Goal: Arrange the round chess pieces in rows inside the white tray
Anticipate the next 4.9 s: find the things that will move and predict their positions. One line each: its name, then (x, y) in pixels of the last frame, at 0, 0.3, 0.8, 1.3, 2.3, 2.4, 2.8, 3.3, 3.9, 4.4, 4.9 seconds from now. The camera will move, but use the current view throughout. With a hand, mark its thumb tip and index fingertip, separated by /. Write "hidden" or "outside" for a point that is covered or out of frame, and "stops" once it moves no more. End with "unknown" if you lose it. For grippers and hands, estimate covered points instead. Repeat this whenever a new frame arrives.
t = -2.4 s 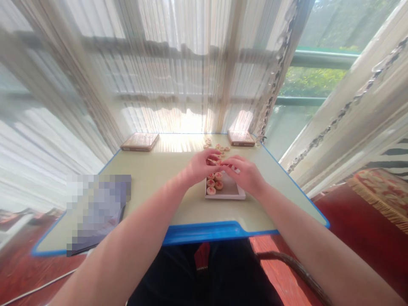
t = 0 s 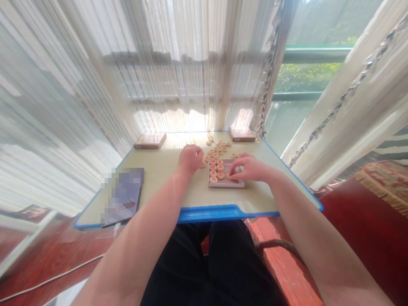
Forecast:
round wooden chess piece with red character: (229, 177) (228, 179) (226, 179) (225, 180) (222, 180) stops
round wooden chess piece with red character: hidden hidden hidden hidden hidden hidden hidden hidden (205, 156) (219, 152) (223, 155)
left hand: (199, 152)/(203, 156) (200, 151)/(204, 156) (202, 151)/(205, 156) (202, 153)/(206, 158) (204, 153)/(207, 158) (205, 153)/(208, 159) (200, 152)/(207, 149) (208, 155)/(207, 159) (207, 158)/(205, 157) (220, 155)/(220, 150) (222, 157)/(223, 151)
right hand: (232, 177)/(232, 176) (230, 179)/(229, 179) (230, 180)/(226, 181) (230, 181)/(227, 181) (225, 181)/(224, 181) (225, 181)/(224, 180) (232, 164)/(229, 163) (237, 153)/(235, 151) (234, 153)/(232, 153) (226, 159)/(225, 152) (223, 160)/(223, 154)

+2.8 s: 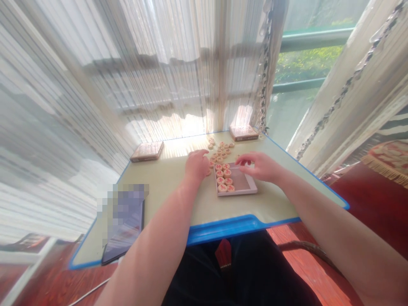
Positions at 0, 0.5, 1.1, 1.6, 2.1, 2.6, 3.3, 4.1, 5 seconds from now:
round wooden chess piece with red character: hidden hidden (208, 162) (224, 157) (229, 160) (232, 160) (232, 177) (230, 180) (230, 184)
left hand: (202, 159)/(209, 154) (211, 161)/(210, 164) (210, 164)/(209, 163) (226, 161)/(224, 154) (229, 163)/(228, 155) (228, 158)/(226, 150) (202, 145)/(202, 155) (212, 153)/(208, 163) (211, 153)/(208, 163)
right hand: (240, 168)/(236, 167) (242, 155)/(240, 153) (240, 156)/(238, 155) (233, 164)/(230, 157) (230, 166)/(229, 159) (233, 167)/(229, 159) (231, 181)/(227, 175) (229, 184)/(226, 177) (230, 188)/(229, 185)

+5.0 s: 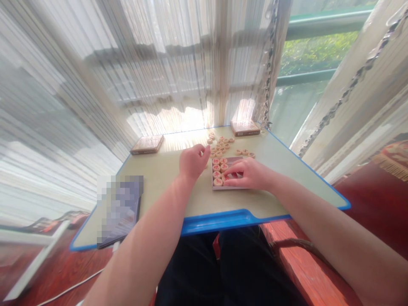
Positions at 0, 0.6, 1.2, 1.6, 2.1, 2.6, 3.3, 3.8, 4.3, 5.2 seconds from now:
round wooden chess piece with red character: hidden hidden hidden hidden hidden (222, 139) (218, 135) (225, 161) (226, 170) (236, 176)
left hand: (208, 147)/(205, 157) (207, 148)/(204, 157) (208, 148)/(205, 158) (203, 155)/(204, 154) (204, 151)/(201, 150) (201, 147)/(201, 153) (200, 148)/(202, 152) (201, 150)/(203, 152) (203, 151)/(204, 153) (204, 154)/(205, 154)
right hand: (226, 182)/(225, 179) (227, 182)/(226, 181) (231, 176)/(225, 176) (236, 158)/(231, 153) (230, 142)/(226, 141) (221, 138)/(221, 139) (218, 135)/(217, 132) (230, 164)/(225, 160) (227, 174)/(225, 169) (237, 176)/(236, 177)

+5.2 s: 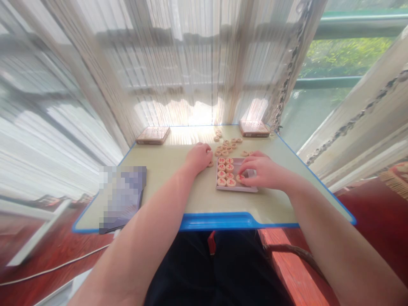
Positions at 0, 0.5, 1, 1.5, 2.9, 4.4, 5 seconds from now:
round wooden chess piece with red character: (240, 178) (240, 177) (234, 174) (231, 175) stops
left hand: (210, 152)/(211, 151) (210, 152)/(211, 153) (210, 152)/(211, 153) (210, 152)/(211, 153) (207, 148)/(210, 150) (204, 151)/(193, 145) (209, 143)/(199, 139)
right hand: (242, 179)/(241, 179) (243, 180)/(242, 178) (236, 177)/(237, 173) (235, 177)/(234, 174) (247, 162)/(240, 157) (250, 151)/(244, 147) (229, 143)/(226, 137)

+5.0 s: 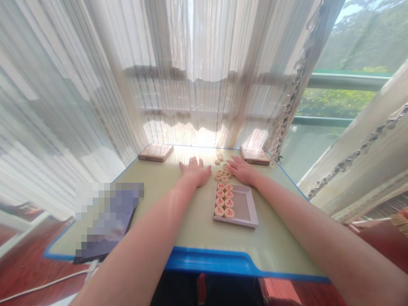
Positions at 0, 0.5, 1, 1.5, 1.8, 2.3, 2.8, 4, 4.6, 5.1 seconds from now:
left hand: (210, 165)/(201, 159) (219, 156)/(221, 154) (219, 158)/(220, 158) (222, 162)/(224, 160) (226, 160)/(225, 163) (216, 172)/(214, 174) (212, 162)/(210, 167) (209, 165)/(211, 165) (212, 167)/(213, 168) (220, 170)/(222, 171)
right hand: (229, 167)/(227, 160) (231, 160)/(226, 157) (240, 162)/(232, 159) (236, 162)/(230, 161) (236, 162)/(230, 161) (233, 163)/(229, 161) stops

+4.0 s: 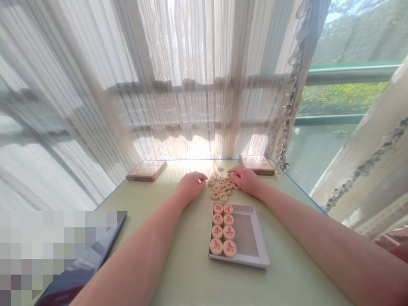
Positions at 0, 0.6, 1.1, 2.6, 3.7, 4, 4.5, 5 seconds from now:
round wooden chess piece with black character: hidden hidden hidden (230, 178) (241, 217) (240, 217) (246, 217) (250, 216)
left hand: (204, 182)/(207, 180) (207, 183)/(208, 185) (216, 188)/(219, 188) (200, 182)/(198, 187) stops
right hand: (232, 175)/(227, 174) (231, 178)/(226, 180) (230, 178)/(227, 179) (229, 178)/(230, 177) (246, 221)/(241, 215) (241, 220)/(242, 217) (248, 221)/(247, 216) (250, 220)/(252, 215)

